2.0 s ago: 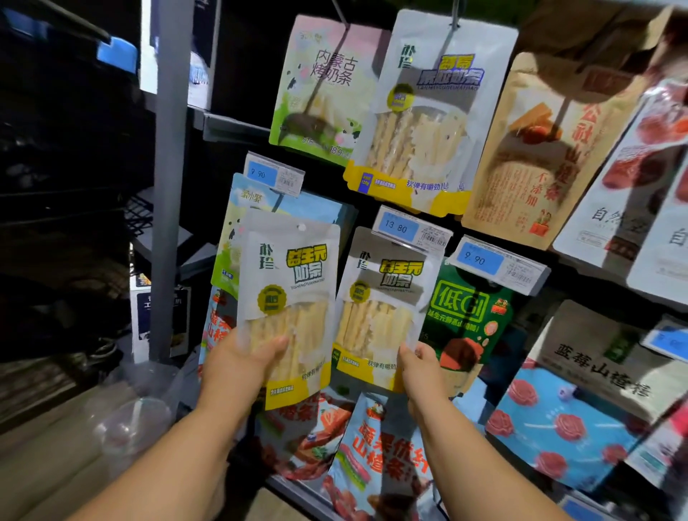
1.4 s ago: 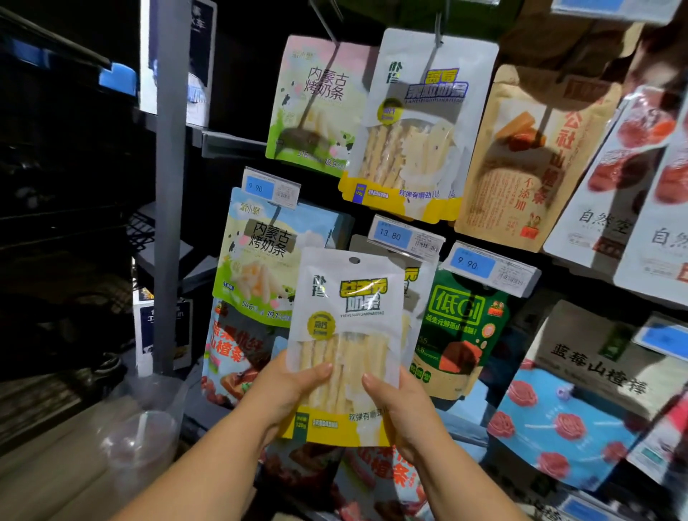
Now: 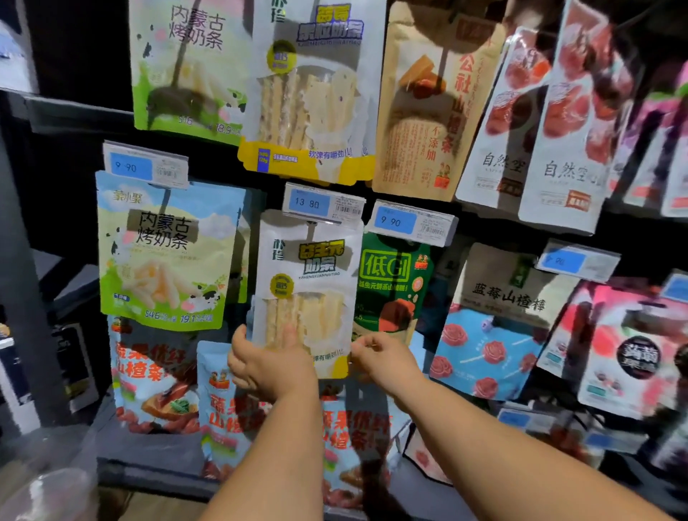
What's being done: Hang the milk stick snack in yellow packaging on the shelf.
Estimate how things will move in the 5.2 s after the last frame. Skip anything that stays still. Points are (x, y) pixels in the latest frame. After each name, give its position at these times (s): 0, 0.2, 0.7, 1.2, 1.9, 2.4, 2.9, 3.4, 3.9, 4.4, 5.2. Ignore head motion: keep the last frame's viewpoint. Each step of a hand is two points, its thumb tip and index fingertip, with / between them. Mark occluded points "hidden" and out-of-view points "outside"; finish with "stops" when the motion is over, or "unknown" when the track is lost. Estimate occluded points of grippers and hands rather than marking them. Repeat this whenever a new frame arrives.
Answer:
left hand: (288, 323)/(244, 327) (355, 321)/(331, 319) (597, 431)/(595, 424) outside outside outside outside outside outside outside outside
right hand: (348, 342)/(350, 352) (403, 341)/(403, 351) outside outside outside outside outside outside outside outside outside

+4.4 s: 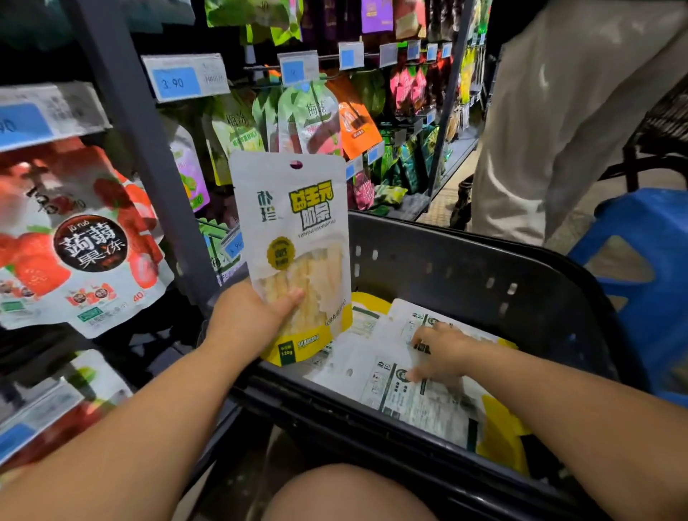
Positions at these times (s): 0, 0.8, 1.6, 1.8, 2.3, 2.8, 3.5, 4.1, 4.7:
white and yellow milk stick pouch: (296, 258) (298, 260) (299, 258) (300, 258) (301, 259) (297, 259) (297, 259) (295, 259) (267, 220)
white and yellow milk stick pouch: (451, 349) (448, 355) (449, 348) (446, 347) (435, 351) (417, 312) (398, 303) (409, 283) (392, 239)
left hand: (297, 283)/(285, 280) (299, 286)/(287, 284) (300, 287)/(289, 285) (301, 287)/(289, 282) (301, 288)/(288, 286) (299, 288)/(285, 283) (299, 287)/(287, 283) (295, 287)/(283, 281) (296, 265)/(288, 267)
right hand: (404, 375)/(414, 338) (401, 422)/(388, 348) (391, 376)/(413, 331) (398, 374)/(431, 330) (403, 353)/(411, 357) (402, 288)/(407, 299) (431, 259)/(421, 269) (429, 260)/(432, 248) (418, 195)/(416, 185)

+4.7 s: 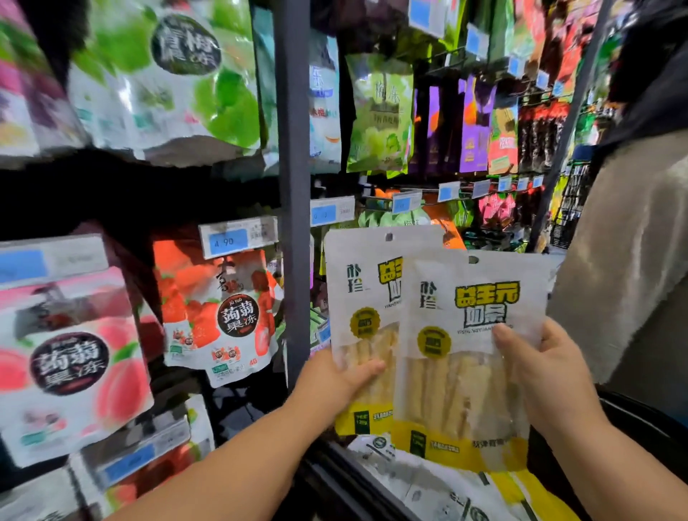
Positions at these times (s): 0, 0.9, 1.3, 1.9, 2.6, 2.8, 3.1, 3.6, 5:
white and yellow milk stick pouch: (471, 360) outside hidden hidden hidden hidden hidden hidden hidden
right hand: (499, 324)/(497, 315) outside unknown

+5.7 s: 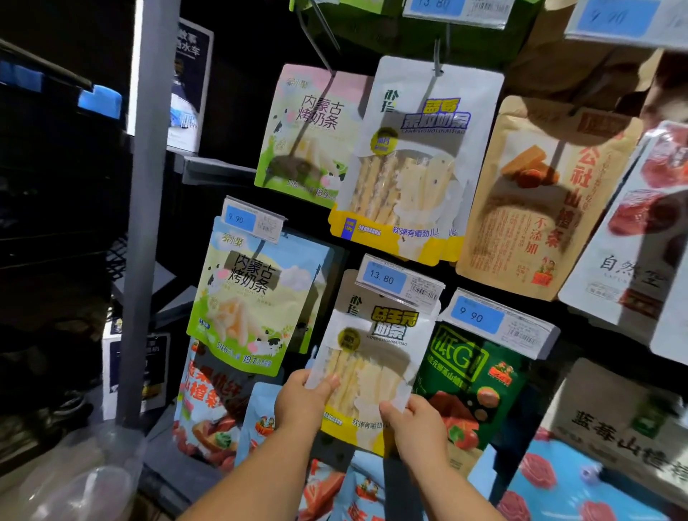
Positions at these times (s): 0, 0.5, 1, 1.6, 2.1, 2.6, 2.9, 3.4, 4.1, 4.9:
left hand: (335, 372)/(322, 376) (359, 372)/(337, 364) outside unknown
right hand: (383, 401)/(394, 418) (402, 407)/(406, 420) outside unknown

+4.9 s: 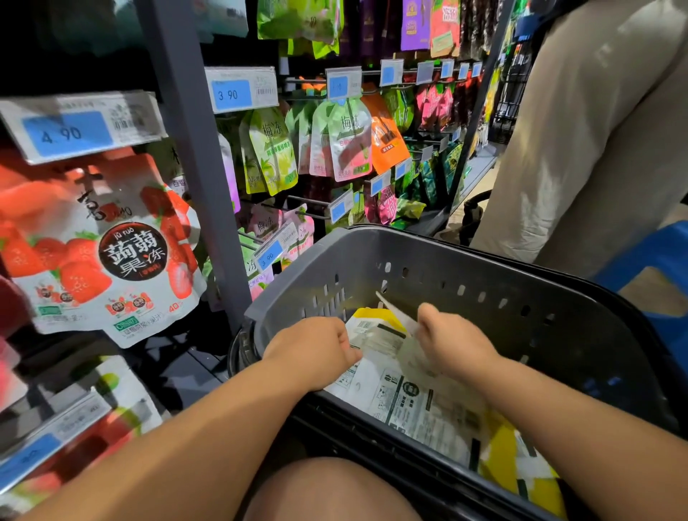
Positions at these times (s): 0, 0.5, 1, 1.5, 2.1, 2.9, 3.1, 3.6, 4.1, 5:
white and yellow milk stick pouch: (441, 360) (417, 302) (378, 277) (348, 263) (350, 263) (347, 263) (347, 263) (342, 263) (345, 264) hidden
white and yellow milk stick pouch: (430, 414) (430, 414) (430, 414) (433, 409) (439, 381) (439, 378) (438, 376) (451, 342) (473, 253) outside
left hand: (362, 343)/(343, 350) (381, 352)/(350, 340) (366, 328)/(354, 320) (345, 300)/(335, 290) (347, 305)/(338, 296) (346, 303)/(337, 297) (347, 304)/(338, 295) (343, 302)/(335, 293) (346, 306)/(338, 296) outside
right hand: (417, 321)/(426, 329) (445, 263)/(444, 268) (422, 266)/(407, 273) (416, 402)/(426, 373) (426, 365)/(443, 338) (404, 397)/(410, 353) (407, 386)/(404, 358) (429, 316)/(417, 304) (508, 240)/(493, 249) (168, 116)/(121, 141)

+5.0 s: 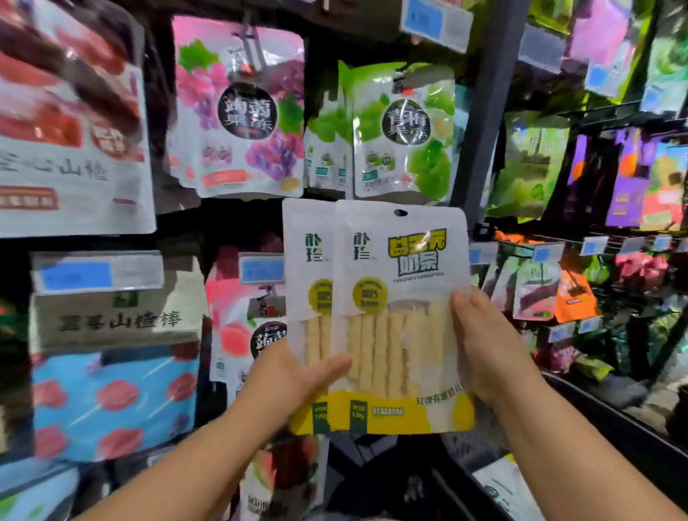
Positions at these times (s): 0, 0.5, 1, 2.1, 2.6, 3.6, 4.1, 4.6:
white and yellow milk stick pouch: (312, 317) outside outside hidden hidden outside outside outside
white and yellow milk stick pouch: (400, 319) (5, 336) outside outside outside outside hidden hidden
left hand: (349, 358)/(336, 360) outside outside unknown
right hand: (455, 284)/(430, 291) (81, 397)/(99, 346) outside outside outside outside outside outside

